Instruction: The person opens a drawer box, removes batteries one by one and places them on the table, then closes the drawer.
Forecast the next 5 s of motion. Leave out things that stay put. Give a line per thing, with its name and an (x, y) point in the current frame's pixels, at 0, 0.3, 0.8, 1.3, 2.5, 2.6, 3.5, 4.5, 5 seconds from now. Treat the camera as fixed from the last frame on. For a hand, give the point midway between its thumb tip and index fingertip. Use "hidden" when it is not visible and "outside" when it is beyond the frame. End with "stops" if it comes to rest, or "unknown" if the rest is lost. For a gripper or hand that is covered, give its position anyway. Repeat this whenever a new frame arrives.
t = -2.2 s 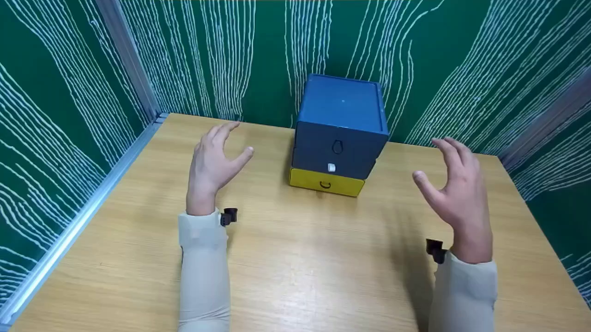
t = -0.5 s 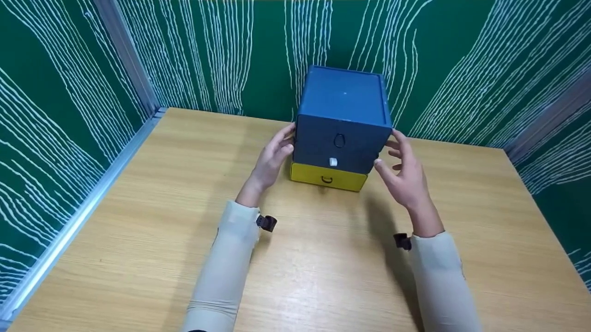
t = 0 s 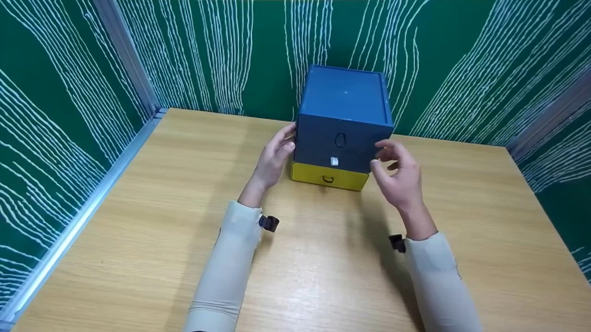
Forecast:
blue plastic drawer with loop handle: (340, 143) (340, 143) (340, 143) (340, 143) (340, 144) (340, 144) (342, 147) (343, 156) (343, 158)
left hand: (306, 130) (307, 127) (309, 127) (308, 121) (310, 109) stops
right hand: (388, 150) (372, 155) (354, 152) (349, 153) (349, 156) (349, 157) (351, 165) (352, 185) (354, 191)

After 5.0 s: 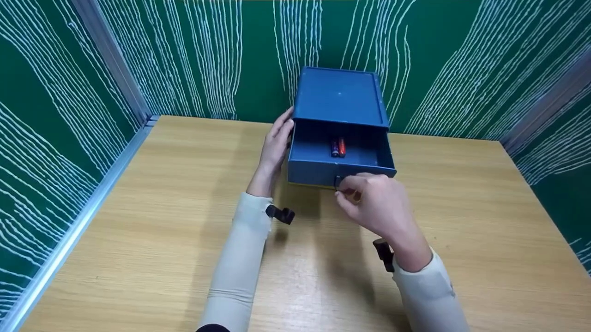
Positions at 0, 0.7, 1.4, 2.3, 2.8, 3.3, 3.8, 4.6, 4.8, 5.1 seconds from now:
right hand: (352, 193) (353, 198) (354, 200) (352, 196) (370, 170) (366, 142) (357, 146) (351, 150) stops

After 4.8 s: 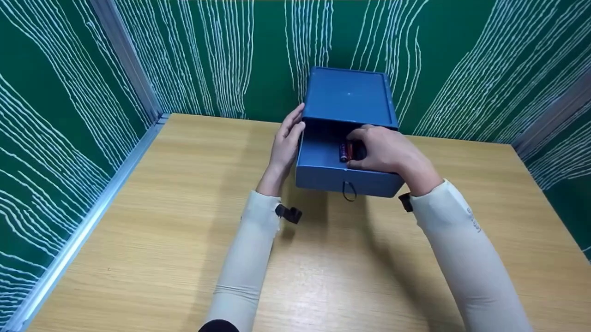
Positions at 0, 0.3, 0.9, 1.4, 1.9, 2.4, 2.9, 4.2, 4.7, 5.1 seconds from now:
red battery: (350, 150) (350, 150) (350, 150) (350, 151) (351, 151) (351, 150) (350, 149) (353, 147) (357, 143) (365, 138)
right hand: (359, 151) (357, 152) (358, 150) (360, 151) (361, 153) (361, 153) (361, 150) (363, 147) (366, 144) (374, 140)

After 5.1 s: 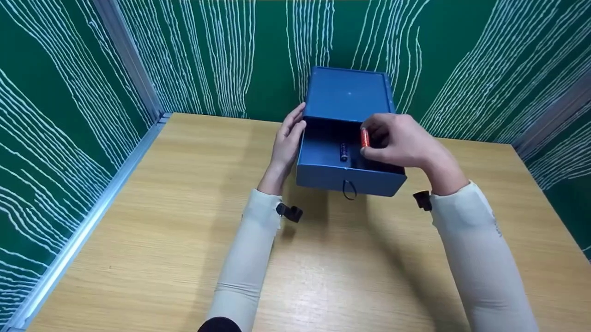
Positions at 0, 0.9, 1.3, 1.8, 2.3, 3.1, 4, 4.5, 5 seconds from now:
red battery: (365, 137) (383, 129) (393, 127) (400, 127) (403, 128) (408, 133) (406, 142) (406, 146) (405, 152)
right hand: (373, 140) (389, 131) (399, 130) (406, 129) (409, 129) (416, 132) (413, 142) (411, 147) (410, 154)

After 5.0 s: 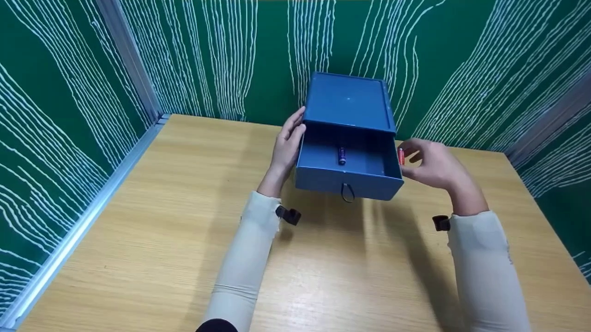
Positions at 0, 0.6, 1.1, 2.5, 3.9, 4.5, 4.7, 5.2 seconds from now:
right hand: (406, 159) (406, 163) (407, 166) (402, 172) (397, 175) (399, 178) stops

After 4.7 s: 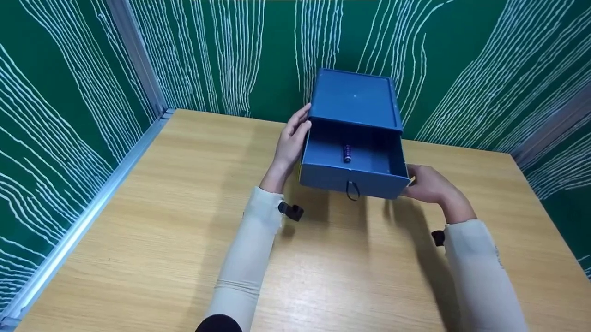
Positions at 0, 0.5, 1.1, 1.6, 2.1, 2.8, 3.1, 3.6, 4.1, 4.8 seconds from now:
right hand: (404, 178) (402, 179) (400, 181) (398, 184) (397, 183) (396, 183) (398, 186) stops

